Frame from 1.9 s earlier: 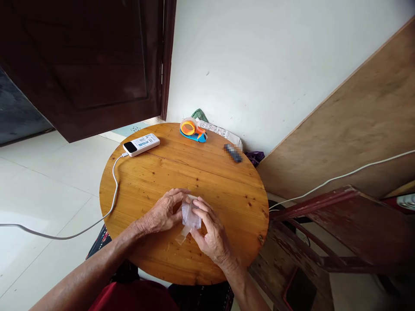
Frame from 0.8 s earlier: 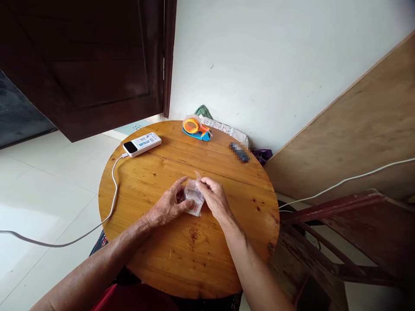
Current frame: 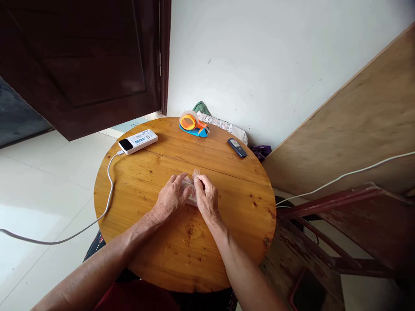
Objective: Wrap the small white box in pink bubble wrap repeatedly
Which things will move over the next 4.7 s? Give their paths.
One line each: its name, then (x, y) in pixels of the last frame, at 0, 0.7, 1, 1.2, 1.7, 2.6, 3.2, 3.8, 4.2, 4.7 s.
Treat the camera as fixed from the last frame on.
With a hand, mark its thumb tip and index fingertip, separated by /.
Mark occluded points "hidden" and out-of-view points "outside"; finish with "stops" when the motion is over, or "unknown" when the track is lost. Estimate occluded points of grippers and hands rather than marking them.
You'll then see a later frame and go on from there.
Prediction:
left hand: (187, 187)/(186, 174) (187, 196)/(189, 185) (188, 196)/(190, 185) (188, 196)/(190, 185) (190, 194)/(189, 184) (188, 193)/(190, 188) (180, 196)/(189, 193) (173, 182)/(176, 181) (180, 186)/(181, 184) (180, 185)/(180, 182)
right hand: (196, 177)/(192, 183) (197, 177)/(194, 181) (192, 180)/(190, 180) (194, 177)/(190, 179) (195, 182)/(191, 184) (196, 192)/(189, 192) (197, 193)/(191, 195) (203, 188)/(199, 187) (198, 191)/(192, 186) (209, 186)/(205, 184)

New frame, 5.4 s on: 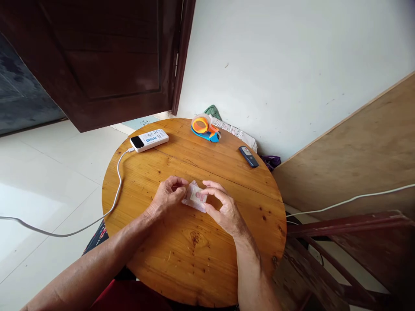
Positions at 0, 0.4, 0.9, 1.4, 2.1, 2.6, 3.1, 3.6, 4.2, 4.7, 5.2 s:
pink bubble wrap sheet: (196, 196) (198, 197) (201, 196) (200, 202) (207, 197) (202, 195) (202, 197) (196, 202) (197, 209) (189, 209) (190, 211)
small white box with red logo: (196, 197) (198, 197) hidden hidden (197, 210) (198, 208) (198, 208) (198, 208) (198, 208) (199, 209) (249, 214)
left hand: (186, 189)/(187, 185) (188, 196)/(191, 184) (195, 205)/(196, 173) (191, 201)/(200, 187) (190, 196)/(188, 195) (178, 185)/(183, 177) (187, 235)/(190, 236) (180, 220)/(171, 231) (193, 235)/(195, 195) (196, 246)/(198, 199) (197, 251)/(197, 208)
right hand: (205, 202)/(201, 196) (209, 189)/(206, 192) (218, 160)/(216, 162) (221, 178)/(223, 184) (222, 197)/(219, 205) (223, 199)/(223, 204) (224, 197)/(222, 203) (224, 197)/(223, 203) (224, 198)/(226, 202) (203, 216)/(197, 199) (250, 220)/(258, 207)

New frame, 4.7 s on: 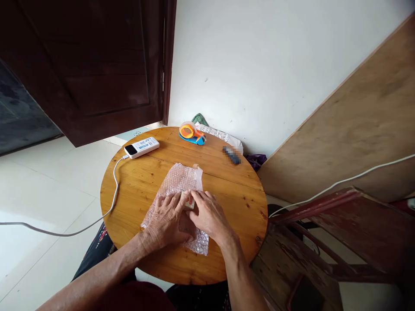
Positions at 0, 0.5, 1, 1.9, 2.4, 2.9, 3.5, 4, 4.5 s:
pink bubble wrap sheet: (181, 204) (183, 206) (183, 206) (185, 199) (184, 198) (187, 200) (183, 200) (183, 200) (190, 184)
small white box with red logo: (189, 201) (234, 204) (238, 203) (238, 203) (200, 196) (195, 192) (187, 195) (188, 195) (192, 193)
left hand: (190, 236)/(189, 194) (191, 241)/(189, 203) (192, 236)/(190, 204) (204, 235)/(203, 205) (203, 234)/(205, 203) (179, 219)/(182, 193) (179, 220)/(181, 191) (169, 224)/(173, 226) (182, 188)/(183, 190)
right hand: (193, 208)/(188, 193) (235, 209)/(242, 197) (196, 200)/(191, 191) (214, 196)/(212, 187) (201, 199)/(202, 188) (191, 196)/(194, 187) (190, 203)/(190, 189) (190, 203)/(191, 185) (202, 196)/(200, 186)

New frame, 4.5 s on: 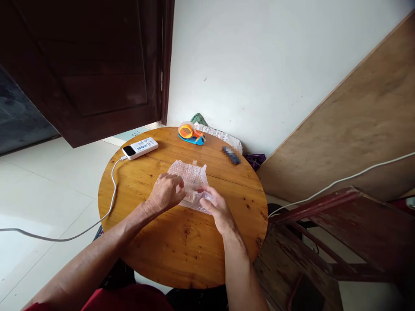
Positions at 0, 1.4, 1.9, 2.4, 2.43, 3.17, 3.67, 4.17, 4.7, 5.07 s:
pink bubble wrap sheet: (189, 185) (188, 185) (183, 187) (185, 185) (185, 185) (196, 193) (193, 192) (188, 189) (186, 188) (189, 191)
small white box with red logo: (191, 195) hidden (182, 198) hidden hidden hidden hidden hidden hidden hidden
left hand: (181, 189)/(182, 191) (186, 195)/(183, 197) (158, 198)/(153, 192) (169, 198)/(167, 197) (170, 197)/(168, 197) (182, 203)/(183, 204) (185, 207)/(188, 205) (187, 207)/(189, 202) (188, 206)/(187, 189) (185, 208)/(190, 185)
right hand: (201, 198)/(199, 187) (187, 204)/(184, 204) (182, 205)/(179, 198) (183, 203)/(181, 204) (183, 203)/(181, 204) (209, 208)/(216, 198) (203, 200)/(209, 186) unknown

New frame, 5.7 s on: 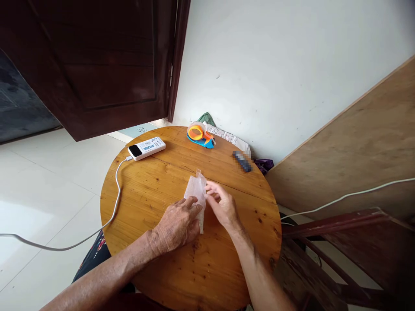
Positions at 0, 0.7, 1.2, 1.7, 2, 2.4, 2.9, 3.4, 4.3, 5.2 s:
pink bubble wrap sheet: (196, 199) (196, 199) (198, 200) (197, 200) (199, 199) (196, 215) (193, 226) (196, 203) (194, 198) (197, 205)
small white box with red logo: hidden hidden hidden hidden hidden hidden hidden hidden (194, 199) (197, 207)
left hand: (193, 220)/(202, 211) (192, 220)/(202, 210) (194, 220)/(202, 211) (193, 220)/(202, 210) (193, 220)/(201, 206) (191, 216)/(187, 196) (181, 229)/(196, 209) (193, 202)/(191, 196) (197, 206)/(192, 191) (195, 204)/(194, 181)
right hand: (207, 194)/(206, 183) (208, 181)/(194, 175) (204, 178)/(198, 170) (198, 183)/(199, 178) (204, 184)/(209, 186) (203, 212)/(202, 214) (200, 238)/(193, 240) (201, 196)/(201, 191) (202, 190)/(201, 180) (203, 190)/(198, 188)

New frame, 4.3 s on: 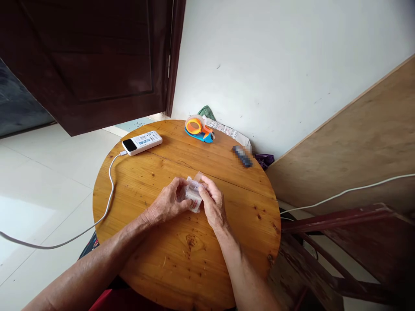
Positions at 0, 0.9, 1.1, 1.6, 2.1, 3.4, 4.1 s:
small white box with red logo: (191, 195) (194, 204) (192, 201) (188, 201) (188, 198) stops
left hand: (194, 202)/(189, 187) (192, 200)/(191, 176) (191, 198)/(189, 176) (191, 197)/(191, 180) (190, 195)/(186, 174) (189, 192)/(188, 178) (185, 195)/(188, 181)
right hand: (199, 186)/(199, 176) (201, 185)/(195, 184) (198, 189)/(189, 188) (197, 199)/(191, 203) (191, 203)/(188, 201) (192, 203)/(192, 196) (197, 198)/(192, 193)

